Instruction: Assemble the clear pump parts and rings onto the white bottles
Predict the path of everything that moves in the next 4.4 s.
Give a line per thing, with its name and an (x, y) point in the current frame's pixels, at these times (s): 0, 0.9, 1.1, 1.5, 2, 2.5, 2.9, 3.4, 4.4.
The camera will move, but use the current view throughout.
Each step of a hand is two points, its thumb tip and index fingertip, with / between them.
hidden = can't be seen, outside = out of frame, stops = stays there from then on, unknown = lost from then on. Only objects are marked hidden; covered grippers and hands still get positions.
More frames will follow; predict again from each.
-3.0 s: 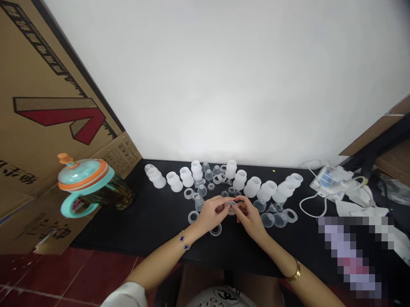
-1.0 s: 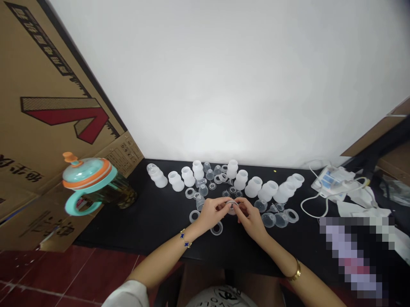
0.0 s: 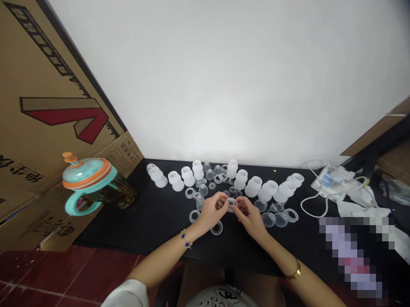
left hand: (229, 202)/(228, 201) (231, 206)/(229, 204) (231, 206)/(231, 202) (232, 209)/(232, 202) (235, 209)/(231, 201) (237, 213)/(231, 203) (238, 214)/(231, 205) (236, 213)/(232, 207) (228, 206)/(229, 203)

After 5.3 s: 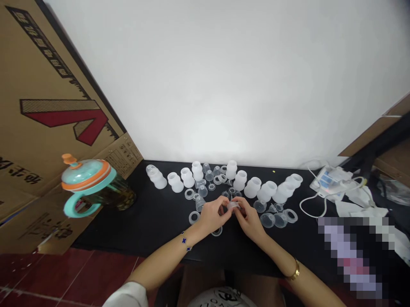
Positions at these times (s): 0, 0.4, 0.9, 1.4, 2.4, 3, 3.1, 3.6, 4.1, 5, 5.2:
left hand: (230, 209)/(230, 205) (231, 209)/(230, 205) (227, 199)/(227, 197) (227, 201)/(232, 196) (232, 211)/(233, 204) (232, 207)/(235, 206) (232, 207)/(234, 206) (228, 200)/(230, 199) (228, 202)/(229, 201) (228, 201)/(233, 198) (227, 203)/(233, 199)
right hand: (234, 207)/(232, 202) (235, 207)/(231, 203) (236, 205)/(232, 198) (234, 206)/(232, 201) (233, 202)/(233, 213) (234, 199)/(230, 213) (234, 198)/(231, 212) (230, 205)/(228, 207) (229, 211)/(224, 207) (232, 207)/(225, 202) (232, 206)/(225, 203)

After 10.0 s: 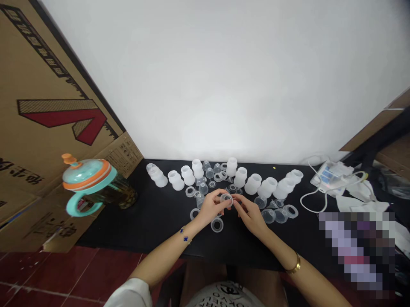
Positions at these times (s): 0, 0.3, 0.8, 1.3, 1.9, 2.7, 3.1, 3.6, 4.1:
left hand: (232, 200)/(229, 196) (233, 201)/(230, 198) (233, 204)/(233, 201) (232, 205)/(230, 204) (232, 202)/(233, 201) (231, 201)/(233, 204) (230, 201)/(232, 204) (228, 201)/(232, 205) (228, 199)/(234, 202)
right hand: (234, 202)/(230, 197) (234, 202)/(230, 201) (235, 203)/(232, 204) (233, 206)/(230, 206) (234, 206)/(231, 205) (231, 209)/(230, 206) stops

